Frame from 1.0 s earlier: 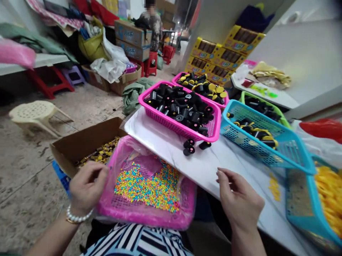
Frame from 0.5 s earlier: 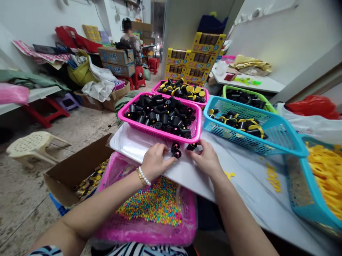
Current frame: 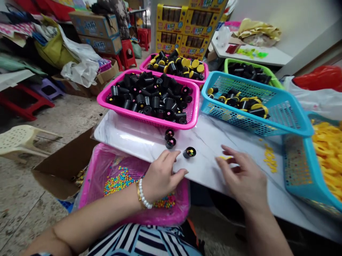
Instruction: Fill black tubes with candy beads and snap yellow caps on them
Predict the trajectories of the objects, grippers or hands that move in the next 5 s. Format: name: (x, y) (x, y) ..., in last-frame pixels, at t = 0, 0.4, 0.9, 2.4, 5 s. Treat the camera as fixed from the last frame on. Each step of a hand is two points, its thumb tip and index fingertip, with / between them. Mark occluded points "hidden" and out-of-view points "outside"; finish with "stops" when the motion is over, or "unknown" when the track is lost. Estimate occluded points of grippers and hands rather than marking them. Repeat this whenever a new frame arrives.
black tube: (190, 152) (196, 157) (193, 160) (195, 163) hidden
yellow hinged cap: (223, 158) (222, 171) (200, 160) (202, 162) hidden
left hand: (185, 169)/(183, 153) (199, 164)/(193, 155) (199, 165)/(195, 161) (205, 167)/(202, 158) outside
right hand: (215, 157)/(218, 146) (216, 169)/(224, 170) (198, 155)/(200, 155) (211, 153)/(206, 160) outside

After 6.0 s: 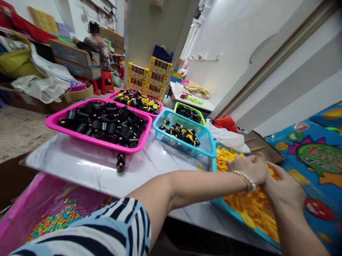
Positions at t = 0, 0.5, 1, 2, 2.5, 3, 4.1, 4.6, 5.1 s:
black tube: (121, 166) (121, 166) (121, 166) (121, 166) (121, 166) (121, 166) (121, 166) (124, 168) (113, 179)
handful of yellow caps: (267, 173) (192, 161) (168, 176) (161, 161) stops
yellow hinged cap: hidden hidden hidden hidden hidden hidden (133, 184) (133, 184) (136, 191)
left hand: (263, 155)/(260, 164) (189, 149)/(192, 148) (169, 156)/(163, 147) (168, 162)/(160, 151) (168, 162)/(161, 152) (168, 164)/(161, 152) (126, 174)/(118, 164) (127, 175)/(120, 166) (116, 182)/(114, 177)
right hand: (262, 165)/(260, 162) (188, 155)/(190, 149) (167, 157)/(167, 151) (185, 145)/(180, 142) (186, 134)/(187, 133) (179, 127)/(182, 123) (140, 184)/(143, 173) (140, 178)/(145, 174) (126, 186)/(132, 183)

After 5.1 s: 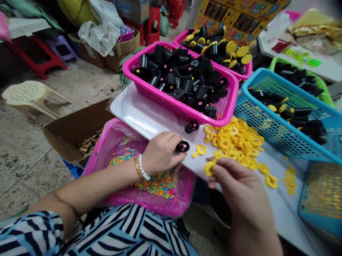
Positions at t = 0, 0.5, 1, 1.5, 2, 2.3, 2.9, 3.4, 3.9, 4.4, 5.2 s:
black tube: (182, 147) (193, 155) (192, 156) (193, 157) (192, 158) (191, 158) (191, 156) (190, 158) (319, 109) hidden hidden
black tube: (192, 127) (192, 127) (192, 127) (192, 127) (192, 127) (192, 127) (192, 127) (192, 127) (191, 126) (199, 151) (194, 152)
yellow hinged cap: (211, 168) (205, 153) (200, 157) (200, 157) (198, 158) (198, 158) (198, 155) (196, 157) (336, 111) hidden hidden
yellow hinged cap: hidden hidden hidden hidden hidden hidden hidden hidden hidden (220, 161) (208, 159)
left hand: (186, 151)/(182, 144) (194, 160)/(191, 154) (194, 160)/(191, 153) (196, 162)/(192, 154) (196, 161)/(190, 156) (197, 162)/(192, 158) (202, 164)/(201, 152) (199, 164)/(195, 157) (191, 140)/(186, 128) (199, 154)/(202, 146) (197, 157)/(196, 150)
right hand: (205, 162)/(206, 158) (204, 151)/(204, 149) (199, 155)/(194, 150) (196, 152)/(196, 149) (197, 150)/(201, 151) (197, 152)/(203, 153) (209, 146)/(205, 150) (196, 153)/(196, 151) (315, 114)/outside (221, 163)/(222, 160) (202, 162)/(206, 162)

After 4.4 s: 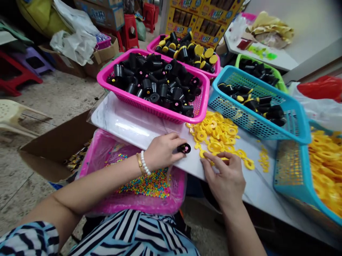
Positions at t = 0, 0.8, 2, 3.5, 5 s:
black tube: (184, 149) (177, 150) (175, 153) (175, 153) hidden
yellow hinged cap: (204, 154) (192, 155) (179, 150) (182, 152) hidden
left hand: (184, 152)/(186, 143) (182, 155)/(181, 148) (188, 160)/(180, 149) (185, 158)/(182, 153) (145, 173)/(143, 163)
right hand: (204, 157)/(206, 154) (186, 158)/(191, 158) (176, 143)/(185, 144) (177, 147)/(183, 146) (169, 193)/(164, 187)

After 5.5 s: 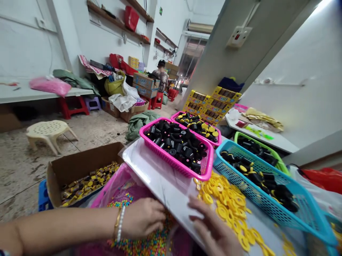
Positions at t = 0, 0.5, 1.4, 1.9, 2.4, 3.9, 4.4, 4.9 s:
handful of black tubes: hidden hidden (178, 149) (182, 151) (170, 171) (126, 204) stops
handful of black tubes: hidden hidden hidden hidden hidden (188, 158) (188, 162) (188, 169)
left hand: (162, 224)/(166, 217) (173, 142)/(162, 136) (182, 141)/(172, 143) (186, 136)/(183, 141) (179, 153)/(179, 147) (192, 153)/(180, 155) unknown
right hand: (200, 207)/(198, 189) (176, 152)/(190, 145) (181, 142)/(187, 143) (186, 138)/(183, 139) unknown

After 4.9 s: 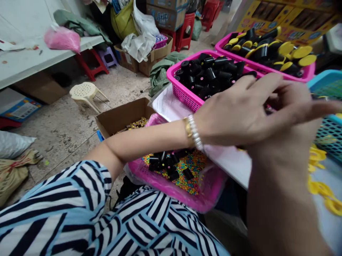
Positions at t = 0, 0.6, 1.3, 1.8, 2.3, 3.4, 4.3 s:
handful of black tubes: (268, 107) (171, 160) (158, 154) stops
black tube: hidden hidden (183, 179) (188, 180) (207, 165) (228, 159) (226, 158)
left hand: (310, 106)/(279, 102) (172, 172)/(170, 152) (156, 187)/(159, 183) (190, 185)/(197, 174) (206, 167)/(217, 158) (230, 165)/(235, 157) (244, 164)/(238, 167)
right hand: (243, 102)/(244, 95) (183, 161)/(181, 152) (180, 185)/(180, 178) (193, 179)/(187, 173) (205, 169)/(212, 154) (244, 159)/(245, 161) (240, 151)/(239, 150)

